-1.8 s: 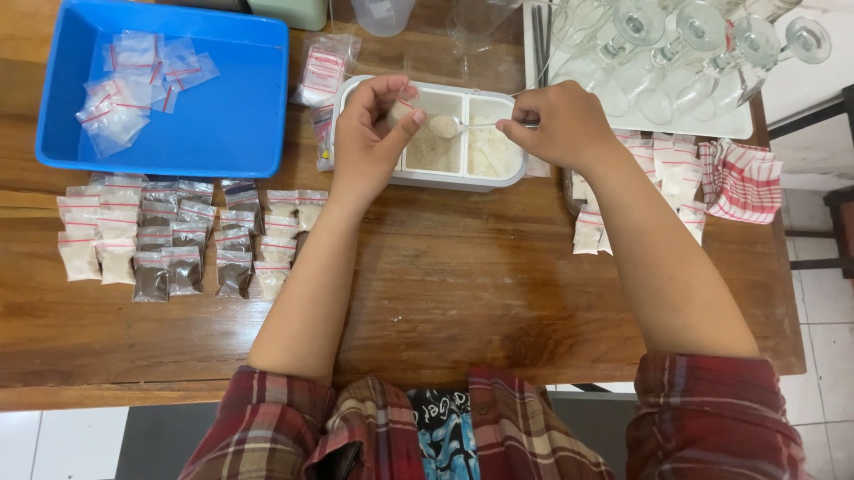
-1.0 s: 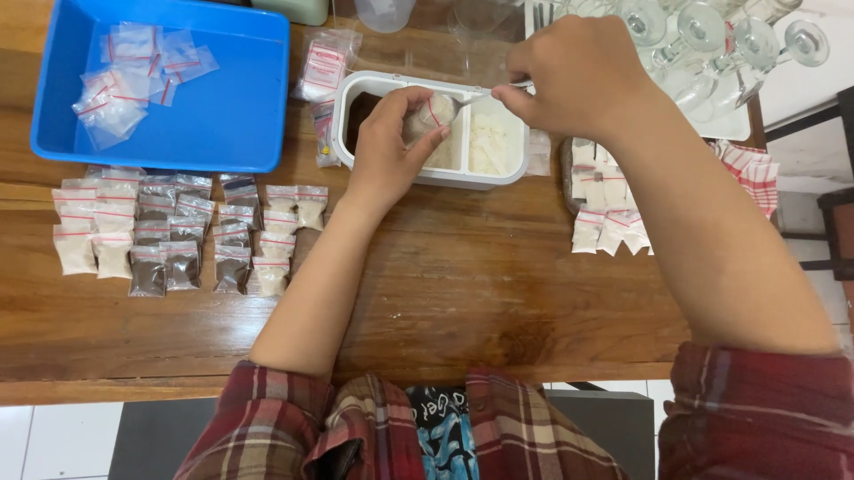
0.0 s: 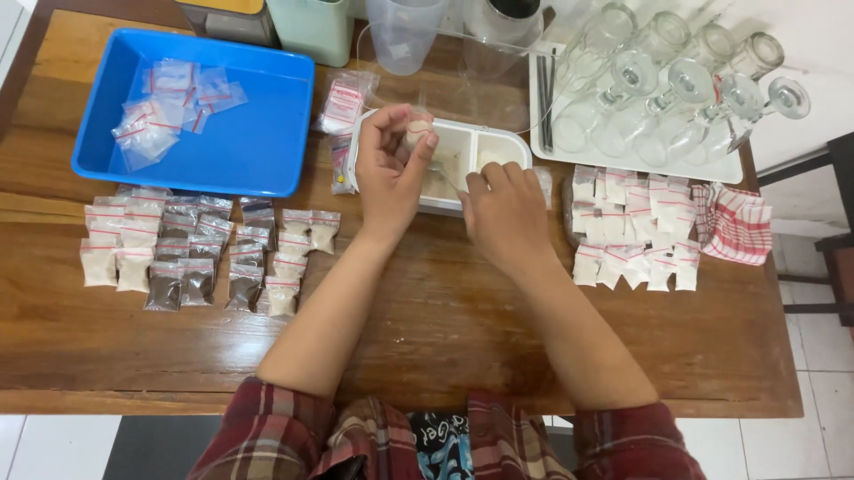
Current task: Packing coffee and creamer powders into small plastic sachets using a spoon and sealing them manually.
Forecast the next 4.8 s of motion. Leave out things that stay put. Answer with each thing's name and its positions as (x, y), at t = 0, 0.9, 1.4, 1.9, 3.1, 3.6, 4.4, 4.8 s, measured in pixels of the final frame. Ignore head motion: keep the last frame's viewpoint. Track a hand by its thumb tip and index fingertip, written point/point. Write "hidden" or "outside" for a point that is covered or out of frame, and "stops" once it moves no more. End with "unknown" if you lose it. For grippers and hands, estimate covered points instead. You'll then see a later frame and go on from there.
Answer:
small clear zip sachet with red stripe: (418, 135) (463, 160) (465, 165) (469, 170) (475, 173) (463, 201) (318, 245) (321, 253)
left hand: (431, 136)/(406, 109) (454, 151)/(451, 109) (462, 143)/(465, 142) (461, 154)/(466, 152) (476, 164)/(483, 153) (467, 196)/(465, 175) (316, 269)/(320, 271) (321, 273)/(322, 273)
right hand: (467, 194)/(472, 182) (485, 141)/(483, 146) (485, 148)/(485, 151) (481, 151)/(484, 154) (489, 156)/(490, 165) (459, 178)/(468, 185) (326, 238)/(327, 241) (361, 249)/(365, 251)

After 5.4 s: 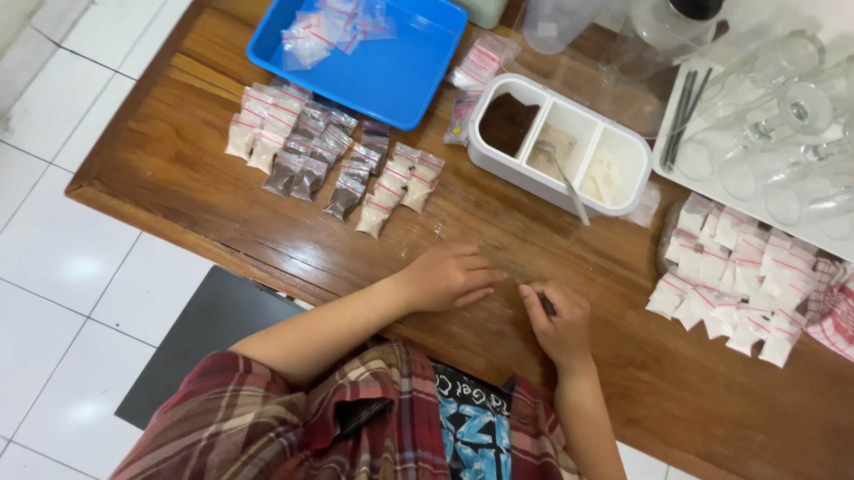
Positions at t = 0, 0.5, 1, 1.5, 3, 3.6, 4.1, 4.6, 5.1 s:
small clear zip sachet with red stripe: hidden hidden hidden (448, 96) (531, 250) (529, 255) (522, 262) stops
left hand: (493, 287)/(501, 277) (320, 71)/(310, 73) (305, 64)/(321, 64) (435, 89)/(447, 83) (523, 260)/(524, 256) (520, 270)/(537, 237) (526, 272)/(531, 246) (526, 264)/(526, 247) (525, 275)/(537, 252)
right hand: (522, 287)/(525, 294) (528, 291)/(531, 297) (526, 284)/(533, 298) (526, 281)/(530, 284) (519, 265)/(522, 276) (526, 261)/(527, 276) (541, 261)/(541, 265) (523, 264)/(523, 266) (531, 262)/(531, 267)

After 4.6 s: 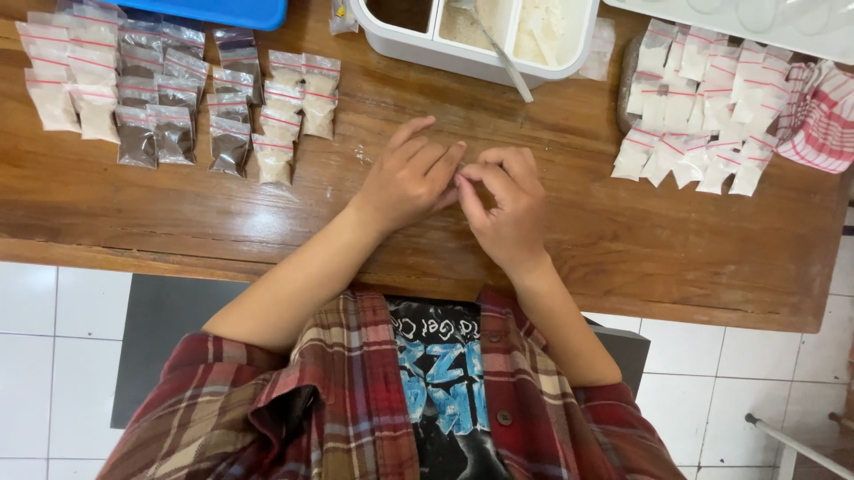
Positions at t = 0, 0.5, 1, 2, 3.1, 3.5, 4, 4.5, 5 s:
metal spoon: (496, 48) (496, 48) (496, 48) (493, 20) (516, 15) (518, 18) (527, 9) outside outside
small clear zip sachet with red stripe: (460, 177) (454, 172) (448, 217) outside outside outside outside outside outside
left hand: (466, 172)/(461, 150) (468, 185)/(475, 155) (468, 209)/(465, 204) outside outside outside outside outside (496, 2)/outside
right hand: (462, 173)/(462, 177) (469, 171)/(471, 177) (467, 213)/(471, 220) (532, 63)/(518, 45) (550, 6)/(566, 15) (551, 15)/(567, 27) (557, 10)/(571, 22) outside outside

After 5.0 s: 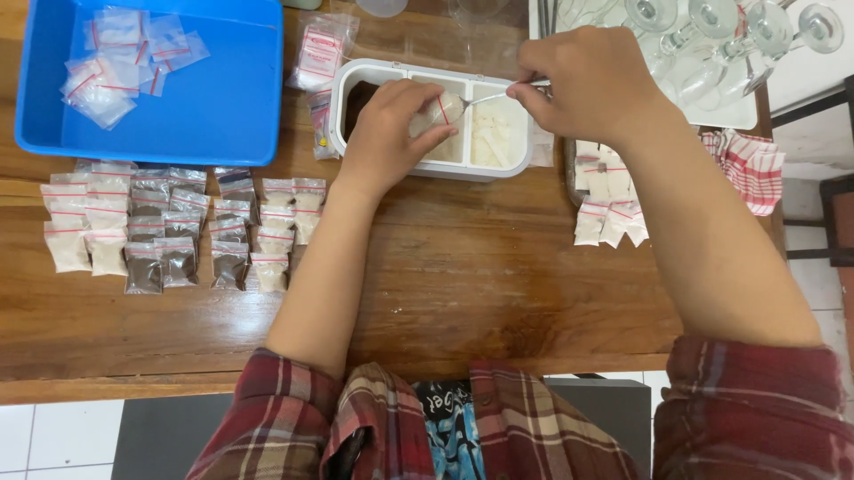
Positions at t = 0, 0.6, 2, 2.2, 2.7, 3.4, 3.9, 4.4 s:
metal spoon: (488, 97) (512, 38) (480, 127) (479, 127) (495, 103) (487, 78) (484, 45) (464, 117)
small clear zip sachet with red stripe: (431, 115) (419, 95) (409, 82) (408, 82) (409, 89) (431, 99) (422, 101) (427, 110)
left hand: (454, 130)/(443, 95) (439, 98)/(429, 71) (426, 85)/(416, 59) (424, 85)/(414, 58) (429, 91)/(416, 58) (450, 112)/(436, 76) (442, 100)/(436, 70) (452, 114)/(442, 61)
right hand: (519, 86)/(539, 87) (579, 41)/(558, 48) (506, 124)/(516, 131) (506, 125)/(515, 132) (529, 104)/(536, 109) (515, 68)/(531, 73) (512, 51)/(515, 65) (509, 113)/(498, 116)

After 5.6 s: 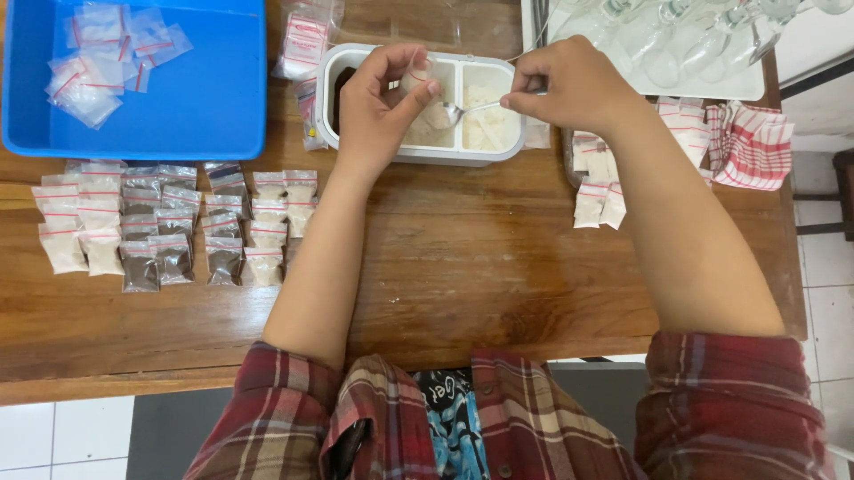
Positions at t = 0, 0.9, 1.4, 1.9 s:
metal spoon: (478, 108) (474, 36) (459, 102) (450, 148)
right hand: (508, 102)/(523, 105) (563, 16)/(541, 37) (513, 123)/(497, 116) (440, 66)/(429, 68)

